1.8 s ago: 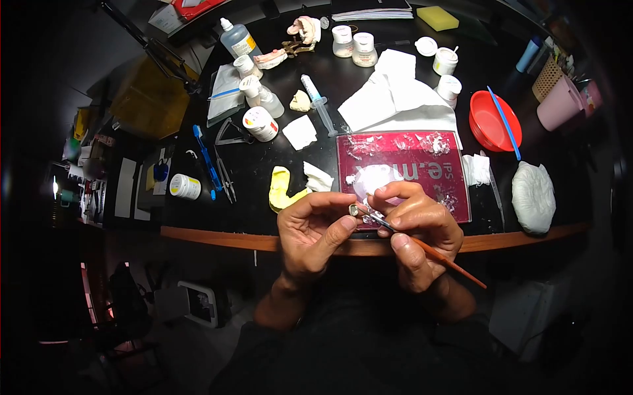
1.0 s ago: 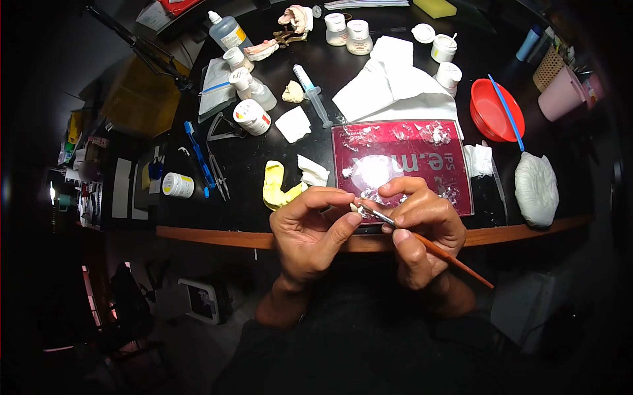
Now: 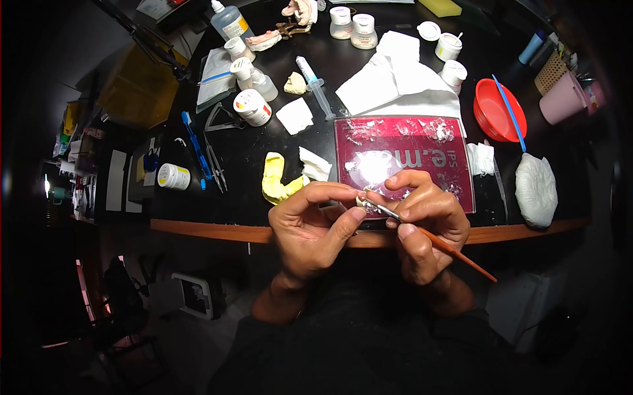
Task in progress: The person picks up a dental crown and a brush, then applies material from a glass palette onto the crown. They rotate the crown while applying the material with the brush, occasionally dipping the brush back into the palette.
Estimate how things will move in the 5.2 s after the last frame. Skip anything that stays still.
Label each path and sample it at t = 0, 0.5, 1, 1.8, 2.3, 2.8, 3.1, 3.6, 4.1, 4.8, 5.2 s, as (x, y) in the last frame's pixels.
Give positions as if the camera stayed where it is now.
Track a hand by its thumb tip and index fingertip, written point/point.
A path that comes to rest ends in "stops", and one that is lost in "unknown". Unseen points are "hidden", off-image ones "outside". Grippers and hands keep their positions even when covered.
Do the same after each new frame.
left hand: (359, 212)/(352, 195) (358, 214)/(354, 195) (359, 213)/(355, 195) (359, 213)/(353, 196) (362, 214)/(354, 197) (361, 214)/(353, 198) (360, 214)/(353, 197) (360, 214)/(350, 200) (361, 215)/(355, 205) (363, 211)/(351, 193) (368, 210)/(365, 188)
right hand: (404, 224)/(402, 217) (402, 225)/(400, 218) (402, 226)/(400, 219) (403, 226)/(401, 219) (399, 227)/(399, 219) (400, 228)/(400, 220) (400, 228)/(400, 220) (403, 225)/(404, 216) (398, 221)/(404, 208) (404, 218)/(407, 206) (412, 224)/(415, 211)

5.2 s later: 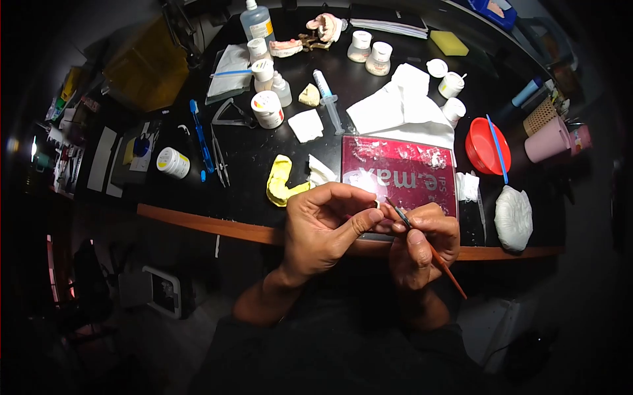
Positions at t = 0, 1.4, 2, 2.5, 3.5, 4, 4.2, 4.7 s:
small dental crown: (377, 204) (346, 71) (352, 82) (355, 87) (374, 113) (385, 133) (386, 136) (387, 140)
fine brush with orange wooden handle: (429, 248) (415, 211) (401, 213) (399, 211) (452, 154) (440, 180) (439, 189) (437, 189)
left hand: (377, 217)/(376, 198) (340, 81)/(347, 66) (349, 93)/(351, 81) (357, 103)/(356, 90) (370, 127)/(373, 108) (377, 143)/(387, 127) (377, 148)/(388, 131) (378, 151)/(389, 135)
right hand: (413, 233)/(417, 221) (389, 195)/(386, 188) (381, 201)/(373, 189) (379, 200)/(373, 190) (423, 146)/(421, 124) (413, 167)/(415, 151) (411, 171)/(413, 160) (402, 168)/(415, 161)

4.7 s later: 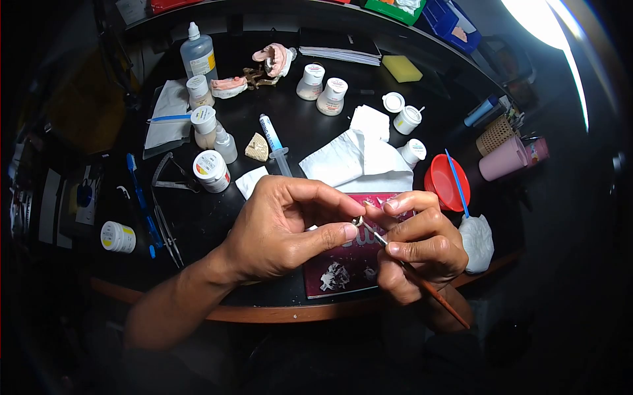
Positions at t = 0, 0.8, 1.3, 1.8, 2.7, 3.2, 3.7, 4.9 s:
small dental crown: (357, 221) (358, 221) (357, 220) (357, 220) (358, 221) (333, 176) (340, 187) (359, 224)
fine brush with orange wooden handle: (415, 276) (416, 276) (415, 277) (415, 278) (415, 277) (380, 275) (375, 277) (416, 277)
left hand: (348, 236)/(359, 214) (347, 236)/(358, 215) (348, 234)/(357, 214) (348, 235)/(358, 215) (349, 235)/(360, 214) (325, 193)/(332, 168) (334, 205)/(340, 180) (347, 237)/(359, 215)
right hand: (376, 253)/(392, 251) (378, 251)/(390, 249) (375, 256)/(389, 252) (377, 254)/(388, 252) (378, 253)/(389, 251) (346, 262)/(344, 257) (338, 263)/(338, 258) (380, 253)/(390, 249)

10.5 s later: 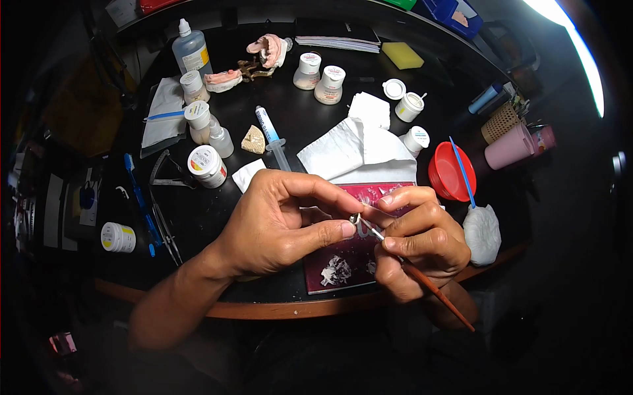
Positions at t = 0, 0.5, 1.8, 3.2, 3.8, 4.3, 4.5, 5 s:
small dental crown: (355, 218) hidden (351, 211) (327, 164) (333, 183) (353, 212) (355, 216) (357, 219)
fine brush with orange wooden handle: (416, 274) (418, 274) (428, 252) (374, 271) (407, 268) (426, 257) (424, 264) (420, 272)
right hand: (380, 246)/(389, 245) (382, 245)/(390, 246) (388, 237)/(397, 226) (338, 256)/(339, 252) (372, 250)/(377, 243) (392, 242)/(397, 227) (391, 245)/(397, 237) (381, 242)/(392, 244)

